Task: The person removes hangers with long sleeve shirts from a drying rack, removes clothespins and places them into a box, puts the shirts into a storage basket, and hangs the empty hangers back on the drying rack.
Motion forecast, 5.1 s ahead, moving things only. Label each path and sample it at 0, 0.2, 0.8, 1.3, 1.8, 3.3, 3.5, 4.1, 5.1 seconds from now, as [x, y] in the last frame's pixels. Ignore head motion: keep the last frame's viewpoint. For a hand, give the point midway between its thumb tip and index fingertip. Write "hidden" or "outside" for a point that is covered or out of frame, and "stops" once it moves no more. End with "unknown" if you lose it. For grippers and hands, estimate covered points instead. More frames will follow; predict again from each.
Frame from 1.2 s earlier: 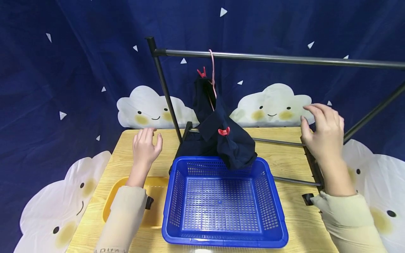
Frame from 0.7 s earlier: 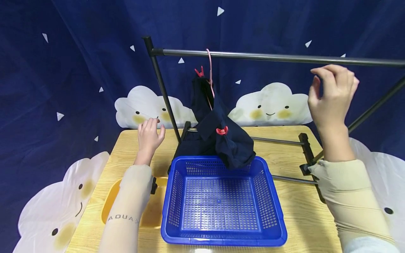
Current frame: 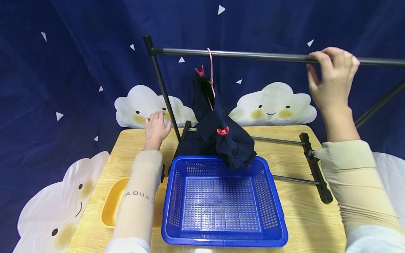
black metal drying rack: [269, 56] [268, 57] [268, 57] [269, 57] [269, 57] [255, 54] [254, 53] [249, 52] [241, 50]
left hand: [168, 117] [168, 116] [172, 115] [172, 115] [172, 116] [165, 118] [164, 117] [161, 118] [156, 118]
right hand: [312, 57] [311, 57] [305, 58] [304, 58] [303, 56] [288, 52] [286, 52] [280, 50] [272, 48]

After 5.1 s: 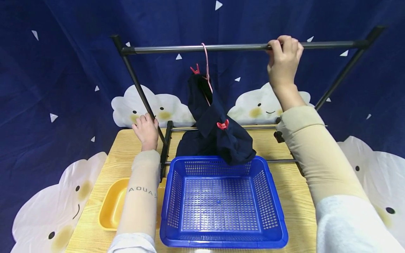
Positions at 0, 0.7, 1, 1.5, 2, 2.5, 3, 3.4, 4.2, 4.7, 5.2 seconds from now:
black metal drying rack: [239, 47] [237, 47] [237, 46] [236, 46] [236, 46] [235, 46] [233, 46] [230, 47] [225, 48] stops
left hand: [154, 118] [152, 118] [152, 118] [151, 117] [151, 117] [151, 117] [149, 118] [147, 118] [143, 119] stops
right hand: [271, 44] [267, 44] [266, 43] [265, 44] [265, 43] [264, 43] [261, 44] [258, 44] [252, 46] [253, 47] [253, 56]

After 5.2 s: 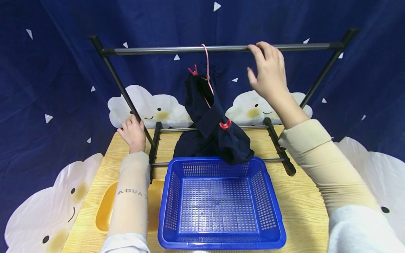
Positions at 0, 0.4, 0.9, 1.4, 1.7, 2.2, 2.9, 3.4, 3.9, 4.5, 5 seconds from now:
navy collared shirt: [211, 126] [211, 126] [211, 126] [211, 126] [211, 126] [210, 126] [212, 126] [214, 125] [216, 125] [220, 123] [221, 125]
pink wire hanger: [208, 79] [208, 79] [208, 79] [208, 79] [208, 79] [208, 79] [210, 79] [210, 79] [211, 78] [218, 72] [218, 76]
red clothespin: [225, 125] [225, 125] [225, 125] [225, 125] [225, 125] [225, 125] [231, 123] [236, 121] [242, 118] [250, 116] [254, 122]
right hand: [251, 57] [249, 80] [242, 113] [232, 130] [231, 132] [231, 133] [237, 131] [243, 129] [248, 126] [255, 124] [258, 128]

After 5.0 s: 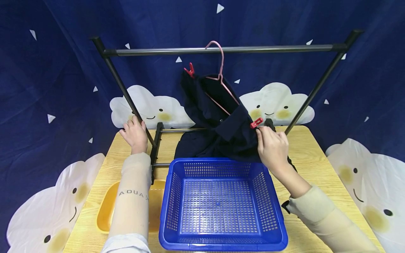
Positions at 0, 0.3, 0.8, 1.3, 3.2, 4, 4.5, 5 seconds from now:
navy collared shirt: [223, 126] [223, 131] [221, 139] [219, 141] [224, 147] [218, 161] [216, 156] [215, 156]
pink wire hanger: [220, 77] [219, 84] [214, 99] [215, 106] [273, 132] [240, 149] [228, 156] [223, 158]
red clothespin: [190, 71] [187, 76] [180, 90] [179, 94] [191, 107] [183, 150] [178, 163] [176, 169]
red clothespin: [256, 123] [258, 129] [257, 140] [258, 146] [306, 185] [281, 188] [273, 185] [267, 184]
right hand: [260, 130] [261, 134] [261, 143] [262, 148] [305, 188] [284, 196] [275, 191] [271, 191]

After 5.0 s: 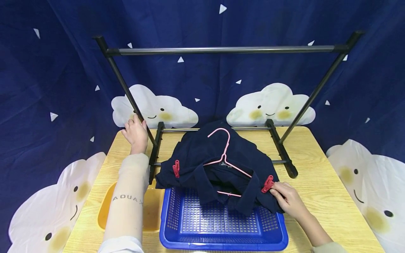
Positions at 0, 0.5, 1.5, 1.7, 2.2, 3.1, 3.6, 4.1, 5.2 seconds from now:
red clothespin: [177, 169] [176, 169] [176, 170] [176, 170] [176, 170] [176, 173] [176, 173] [175, 170] [162, 163]
left hand: [143, 119] [143, 120] [174, 143] [177, 150] [179, 160] [179, 164] [180, 165] [178, 163] [162, 158]

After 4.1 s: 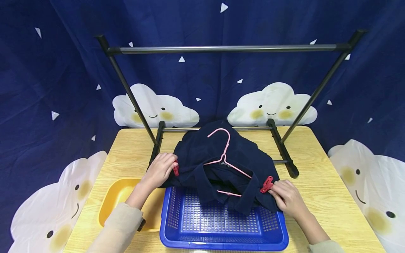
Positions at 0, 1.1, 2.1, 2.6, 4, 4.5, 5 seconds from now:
red clothespin: [176, 169] [163, 162] [142, 167] [139, 182] hidden hidden hidden
left hand: [179, 162] [163, 158] [147, 169] [144, 184] [147, 192] [146, 196] [147, 196]

